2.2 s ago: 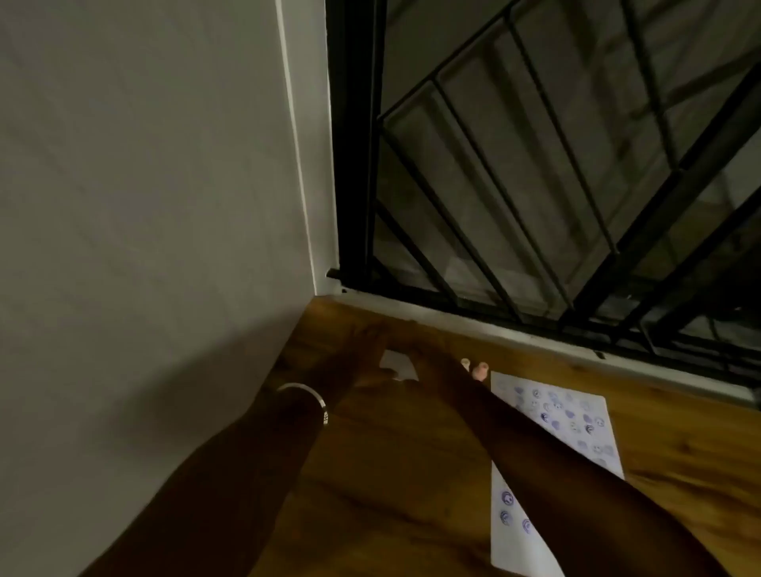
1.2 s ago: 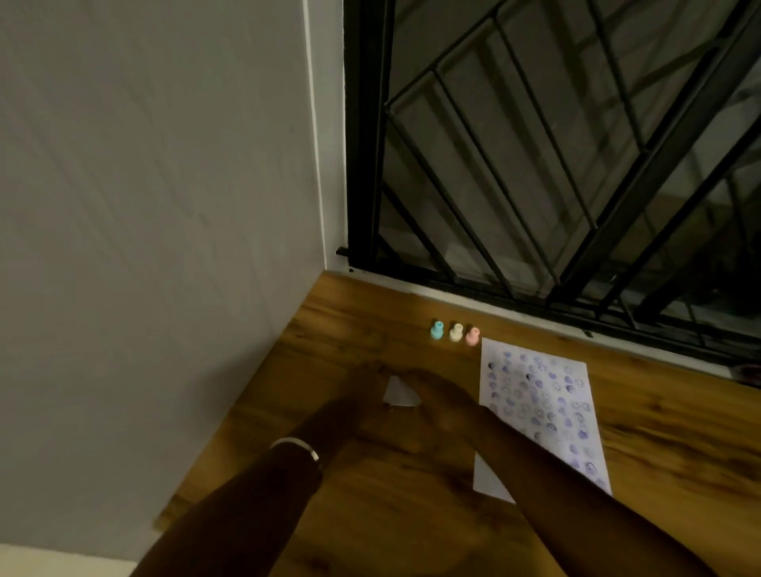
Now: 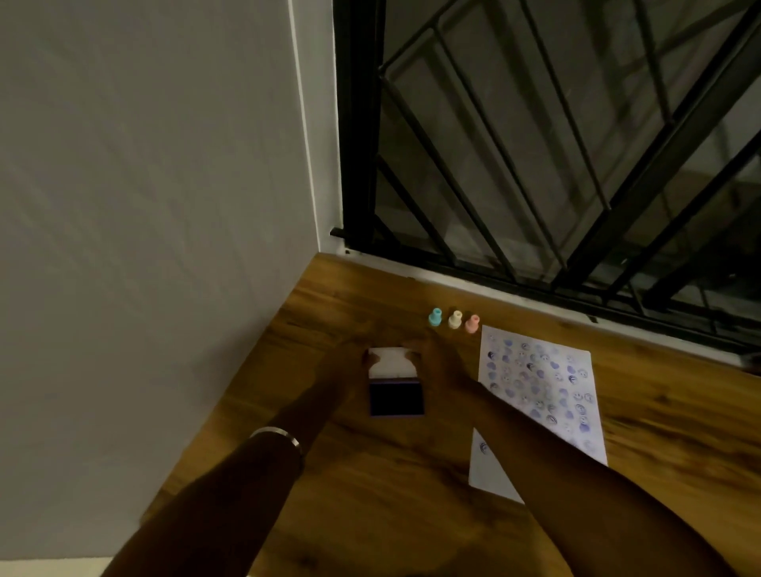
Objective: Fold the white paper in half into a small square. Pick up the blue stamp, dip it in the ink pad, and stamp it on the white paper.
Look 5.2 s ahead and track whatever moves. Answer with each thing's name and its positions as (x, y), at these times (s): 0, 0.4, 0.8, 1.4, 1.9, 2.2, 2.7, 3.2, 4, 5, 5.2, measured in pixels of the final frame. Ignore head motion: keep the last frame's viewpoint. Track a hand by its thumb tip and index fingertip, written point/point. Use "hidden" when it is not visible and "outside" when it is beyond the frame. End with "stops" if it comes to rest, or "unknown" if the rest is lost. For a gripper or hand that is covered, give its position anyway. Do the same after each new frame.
small blue stamp: (435, 318) (435, 318) (433, 317) (387, 354) (386, 385) (392, 385) (393, 400) (412, 393) (584, 477) (567, 477) (569, 476)
left hand: (375, 352)/(370, 344) (376, 357)/(374, 349) (374, 344)/(375, 349) (392, 360)/(386, 337) (390, 395)/(390, 390) (359, 386)/(355, 379) (362, 391)/(355, 384) (374, 378)/(372, 383) (507, 451)/(499, 437) (504, 459)/(496, 444) (501, 449)/(496, 442)
right hand: (407, 352)/(402, 349) (407, 352)/(404, 348) (439, 324)/(438, 299) (394, 352)/(385, 344) (388, 383)/(386, 379) (391, 389)/(390, 382) (391, 403)/(391, 393) (412, 395)/(408, 387) (584, 483)/(578, 465) (569, 478)/(565, 466) (570, 472)/(567, 466)

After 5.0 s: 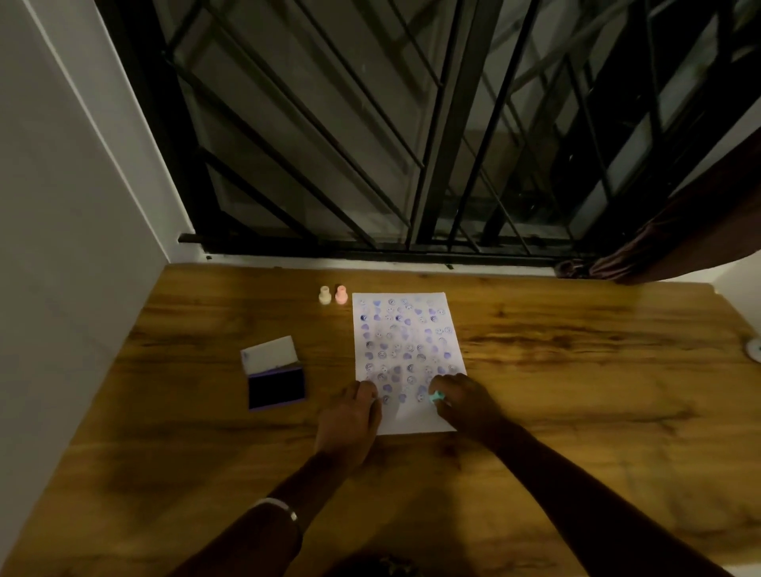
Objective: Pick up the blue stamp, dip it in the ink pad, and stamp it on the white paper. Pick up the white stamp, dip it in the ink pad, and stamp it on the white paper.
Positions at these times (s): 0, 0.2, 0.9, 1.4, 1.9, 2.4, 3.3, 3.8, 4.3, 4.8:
small blue stamp: (438, 397) (437, 396) (339, 373) (305, 378) (302, 353) (305, 298) stops
small white stamp: (325, 295) (325, 295) (325, 295) (325, 295) (325, 295) (324, 295) (324, 294) (300, 317) (260, 367) (273, 366)
left hand: (381, 401)/(374, 391) (376, 392)/(373, 389) (326, 366)/(335, 365) (296, 363)/(309, 361) (292, 330)/(301, 336) (258, 346)/(237, 336) (267, 347)/(234, 333) (252, 345)/(236, 335) (268, 372)/(268, 367) (226, 378)/(233, 384)
right hand: (437, 397)/(434, 389) (435, 392)/(434, 388) (336, 373)/(332, 373) (303, 380)/(293, 370) (298, 356)/(286, 341) (304, 300)/(295, 287) (323, 300)/(319, 281) (300, 309)/(302, 308) (251, 362)/(257, 365) (273, 368)/(270, 360)

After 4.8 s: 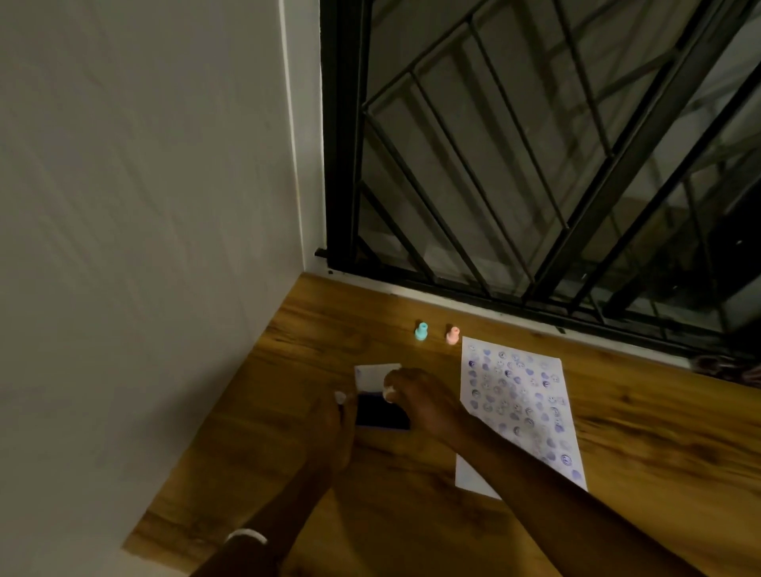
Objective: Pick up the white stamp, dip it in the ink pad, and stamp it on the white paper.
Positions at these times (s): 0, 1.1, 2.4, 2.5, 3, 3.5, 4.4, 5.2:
small white stamp: (389, 393) (401, 399) (569, 478) (564, 476) (559, 474) (564, 469) (430, 417) (437, 361)
left hand: (349, 392)/(349, 399) (355, 405)/(352, 410) (555, 506)/(538, 467) (555, 506)/(537, 466) (556, 505)/(534, 465) (544, 470)/(527, 463) (428, 383)/(437, 397) (358, 356)/(350, 361)
right hand: (391, 395)/(388, 385) (407, 399)/(397, 390) (568, 475)/(563, 461) (564, 475)/(560, 458) (556, 474)/(545, 468) (555, 468)/(552, 467) (435, 420)/(425, 411) (441, 363)/(430, 347)

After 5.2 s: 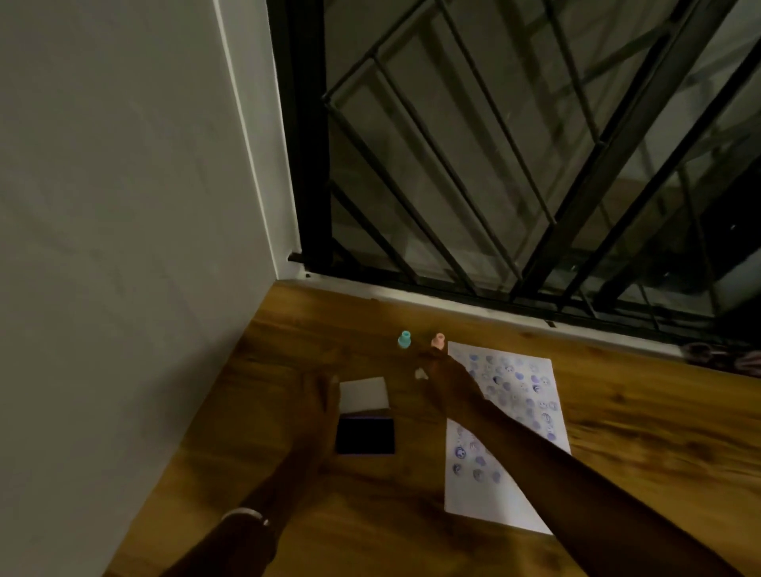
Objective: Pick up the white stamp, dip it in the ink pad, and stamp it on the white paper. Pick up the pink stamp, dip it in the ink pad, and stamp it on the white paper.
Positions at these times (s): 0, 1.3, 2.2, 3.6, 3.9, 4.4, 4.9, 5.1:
small white stamp: (421, 374) (390, 337) stops
small pink stamp: (438, 341) (438, 341) (368, 415) (368, 428) (423, 429) (548, 478) (575, 492) (565, 494)
left hand: (335, 377)/(328, 380) (349, 382)/(326, 371) (374, 423)/(375, 417) (307, 427)/(308, 419) (364, 420)/(365, 426) (507, 470)/(501, 477) (538, 490)/(525, 492) (537, 490)/(525, 494)
right hand: (425, 376)/(413, 359) (432, 341)/(436, 323) (364, 414)/(364, 417) (365, 430)/(361, 425) (422, 428)/(417, 427) (552, 476)/(548, 477) (579, 492)/(574, 487) (565, 496)/(564, 490)

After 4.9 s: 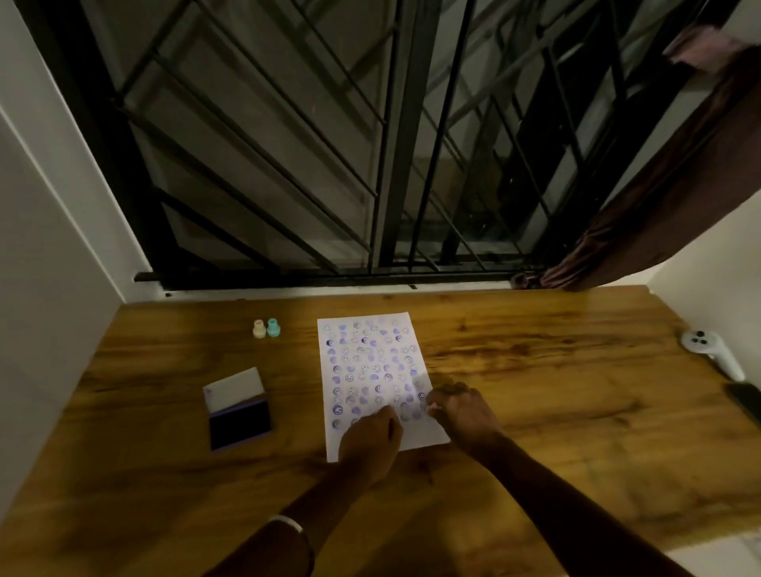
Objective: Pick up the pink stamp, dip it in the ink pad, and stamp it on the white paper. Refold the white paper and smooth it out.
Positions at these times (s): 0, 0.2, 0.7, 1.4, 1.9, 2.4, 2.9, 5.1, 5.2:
small pink stamp: (433, 407) (429, 413) (430, 412) (347, 410) (278, 430) (275, 410) (293, 340) (291, 325) (291, 325)
left hand: (398, 413)/(393, 420) (398, 413)/(393, 422) (394, 412)/(393, 421) (306, 395)/(328, 405) (273, 395)/(290, 401) (274, 376)/(272, 386) (212, 387)/(198, 383) (201, 383)/(201, 376) (203, 389)/(208, 387)
right hand: (430, 404)/(429, 402) (424, 412)/(425, 409) (423, 415)/(423, 407) (345, 408)/(344, 414) (286, 426)/(273, 426) (289, 408)/(274, 404) (293, 336)/(294, 343) (254, 370)/(242, 357) (258, 372)/(245, 363)

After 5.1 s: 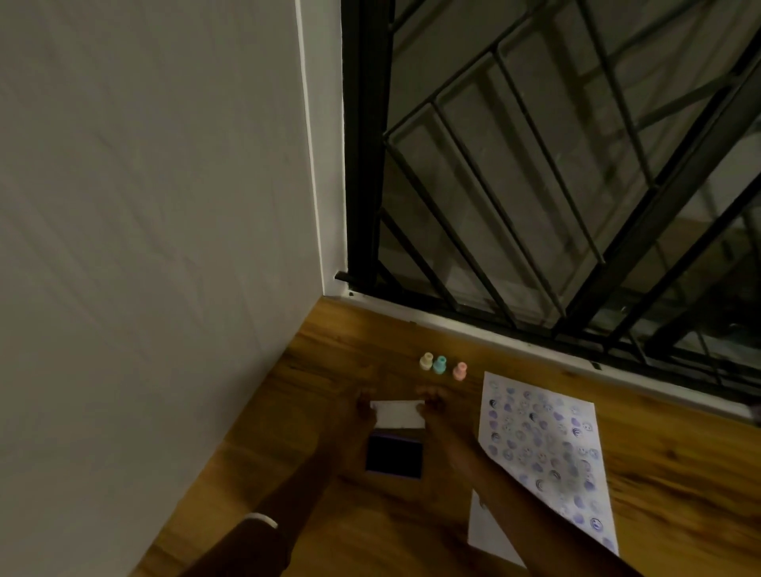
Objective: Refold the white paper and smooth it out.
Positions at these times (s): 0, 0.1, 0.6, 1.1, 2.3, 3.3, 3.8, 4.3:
ink pad with white lid: (396, 437) (396, 438) (398, 458) (396, 465) (394, 463) (391, 465) (384, 463) (383, 413)
left hand: (372, 401)/(372, 393) (372, 407)/(375, 405) (366, 463)/(375, 449) (390, 484)/(381, 430) (382, 470)/(380, 429) (378, 485)/(376, 443) (374, 496)/(376, 479) (373, 453)/(370, 416)
right hand: (419, 407)/(413, 392) (421, 411)/(415, 400) (424, 473)/(417, 472) (404, 492)/(406, 440) (397, 487)/(395, 446) (403, 482)/(399, 449) (401, 475)/(394, 466) (385, 440)/(388, 414)

